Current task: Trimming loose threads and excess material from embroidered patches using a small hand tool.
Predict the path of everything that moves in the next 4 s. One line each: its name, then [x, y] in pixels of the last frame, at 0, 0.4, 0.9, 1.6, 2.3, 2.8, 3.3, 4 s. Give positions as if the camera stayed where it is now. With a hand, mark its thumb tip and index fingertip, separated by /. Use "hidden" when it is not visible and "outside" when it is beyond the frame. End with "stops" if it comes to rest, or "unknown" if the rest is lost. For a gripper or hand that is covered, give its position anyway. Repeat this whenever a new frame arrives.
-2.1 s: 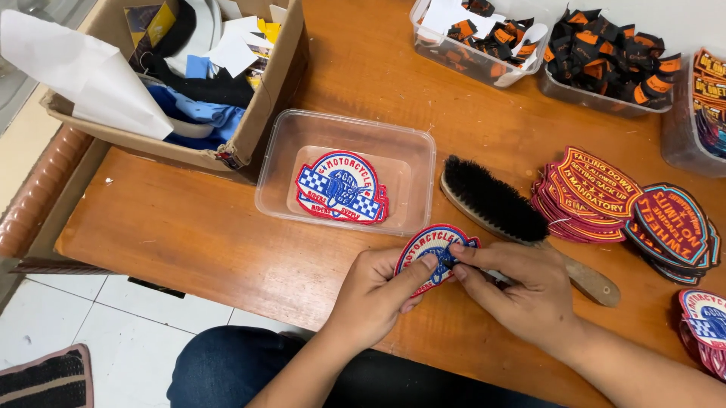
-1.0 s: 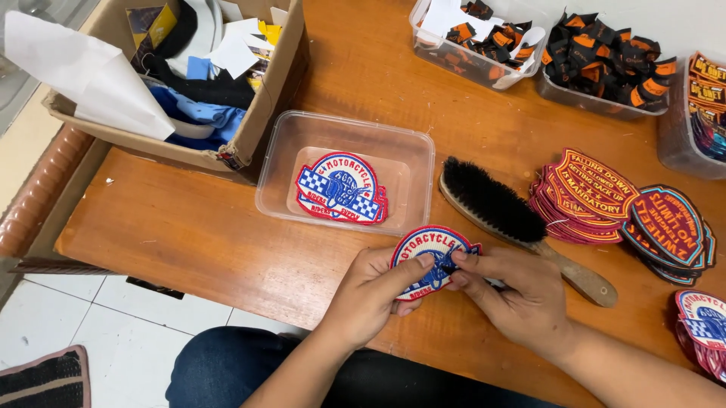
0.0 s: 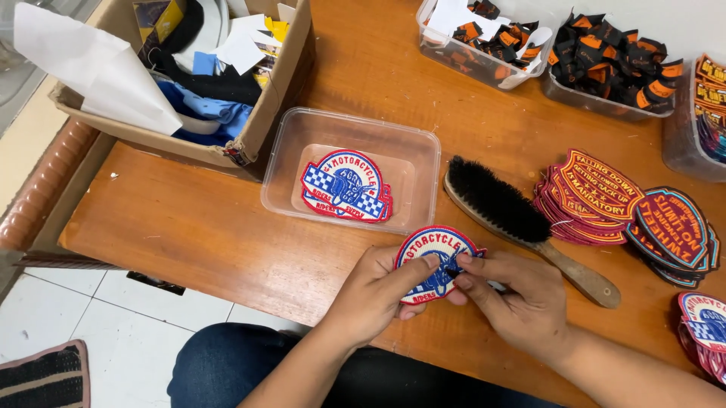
small black thread snips: [485, 279] [483, 275] [484, 274] [485, 274] [486, 273] [487, 274] [506, 250] [493, 272]
left hand: [436, 258]/[433, 286] [436, 255]/[450, 274] [437, 255]/[442, 282] [437, 256]/[443, 283] [437, 255]/[452, 274] [440, 255]/[457, 271] [448, 263]/[466, 282] [442, 269]/[455, 274]
right hand: [462, 280]/[463, 262] [460, 275]/[459, 255] [459, 273]/[456, 257] [460, 274]/[459, 258] [460, 273]/[460, 258] [461, 274]/[461, 258] [484, 246]/[484, 223] [467, 278]/[480, 245]

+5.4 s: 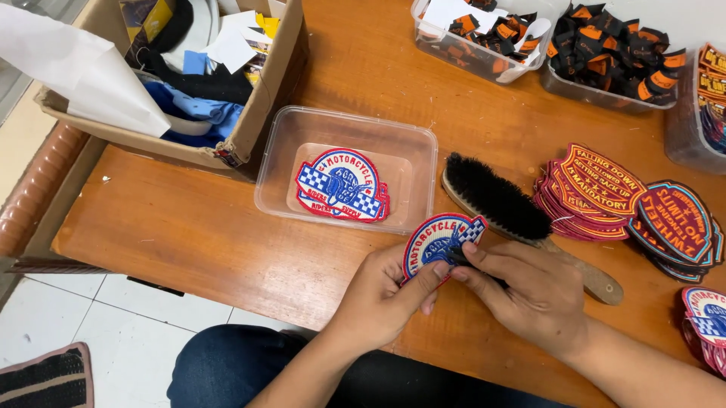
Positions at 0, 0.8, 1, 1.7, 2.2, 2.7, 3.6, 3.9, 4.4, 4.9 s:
red, white and blue motorcycle patch: [442, 247] [440, 247] [443, 249] [439, 249] [440, 249] [441, 249] [443, 256] [440, 262] [441, 256] [440, 252]
small black thread snips: [479, 269] [476, 266] [492, 264] [481, 264] [478, 263] [483, 263] [516, 259] [503, 265] [521, 252] [476, 261]
left hand: [447, 264]/[432, 293] [444, 265]/[429, 294] [446, 266]/[431, 293] [443, 265]/[427, 292] [442, 264]/[428, 292] [443, 263]/[427, 291] [425, 245]/[437, 279] [453, 271]/[464, 267] [442, 271]/[465, 264] [440, 268]/[426, 291]
right hand: [456, 273]/[467, 250] [458, 268]/[464, 260] [467, 270]/[473, 260] [458, 269]/[465, 255] [455, 269]/[465, 261] [460, 270]/[468, 259] [500, 271]/[506, 228] [471, 271]/[479, 251] [509, 260]/[517, 223] [462, 270]/[466, 246]

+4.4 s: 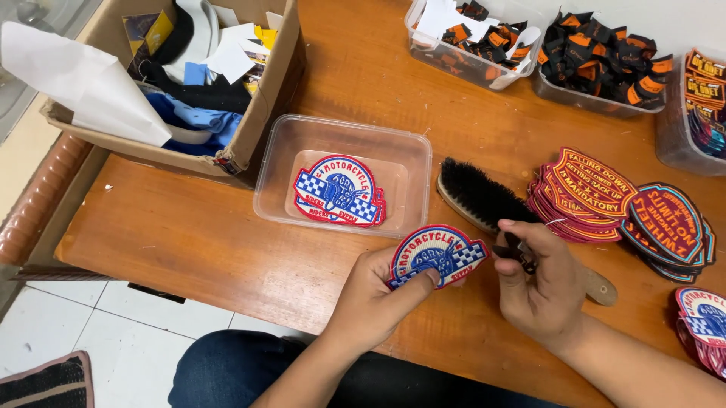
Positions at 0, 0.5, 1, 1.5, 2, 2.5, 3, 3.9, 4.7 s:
red, white and blue motorcycle patch: [436, 258] [435, 254] [434, 253] [437, 257] [446, 277] [451, 288] [438, 268] [459, 280] [452, 267]
small black thread snips: [514, 254] [470, 263] [467, 263] [508, 245] [496, 260] [501, 267] [472, 267] [495, 269] [471, 264]
left hand: [437, 273]/[459, 266] [434, 270]/[422, 293] [434, 271]/[419, 293] [435, 271]/[426, 288] [437, 264]/[446, 301] [455, 288]/[470, 261] [436, 265]/[441, 256] [447, 283]/[456, 286] [444, 278]/[457, 270]
right hand: [503, 262]/[510, 226] [457, 272]/[460, 248] [455, 273]/[460, 255] [504, 250]/[499, 223] [472, 269]/[469, 240] [479, 267]/[472, 254] [458, 277]/[463, 253] [467, 270]/[482, 244] [457, 273]/[460, 259]

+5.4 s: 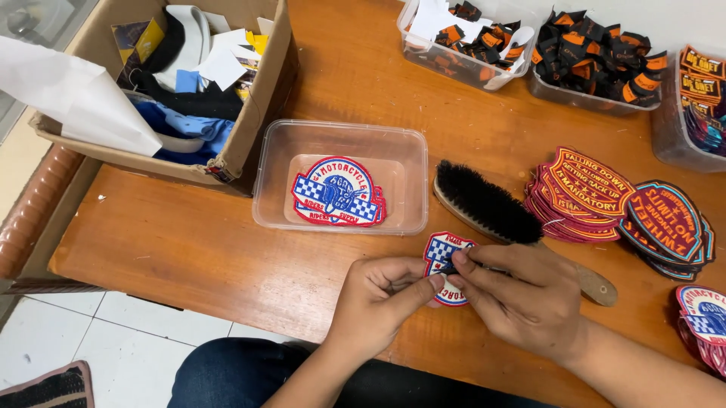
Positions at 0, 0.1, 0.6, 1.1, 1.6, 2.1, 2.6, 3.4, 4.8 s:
small black thread snips: [467, 267] [468, 268] [464, 266] [458, 271] [456, 270] [457, 271] [456, 271] [459, 272] [453, 275]
right hand: [453, 276]/[458, 266] [452, 275]/[456, 265] [455, 275]/[460, 261] [455, 278]/[457, 266] [456, 279]/[456, 266] [455, 280]/[455, 270] [453, 281]/[455, 271] [463, 275]/[456, 269] [467, 289]/[454, 271]

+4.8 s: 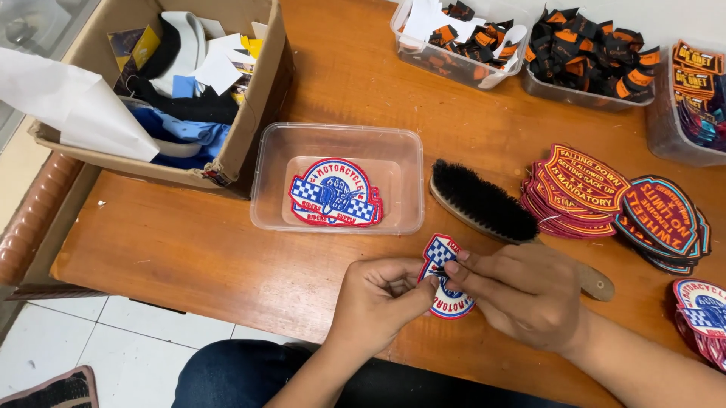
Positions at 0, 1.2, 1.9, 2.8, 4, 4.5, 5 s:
red, white and blue motorcycle patch: [447, 277] [447, 278] [451, 294] [447, 270] stops
small black thread snips: [449, 273] [448, 275] [492, 268] [459, 271] [459, 266] stops
right hand: [464, 286]/[450, 269] [464, 285]/[449, 271] [461, 286]/[473, 229] [451, 276]/[457, 259] [455, 272]/[457, 251] stops

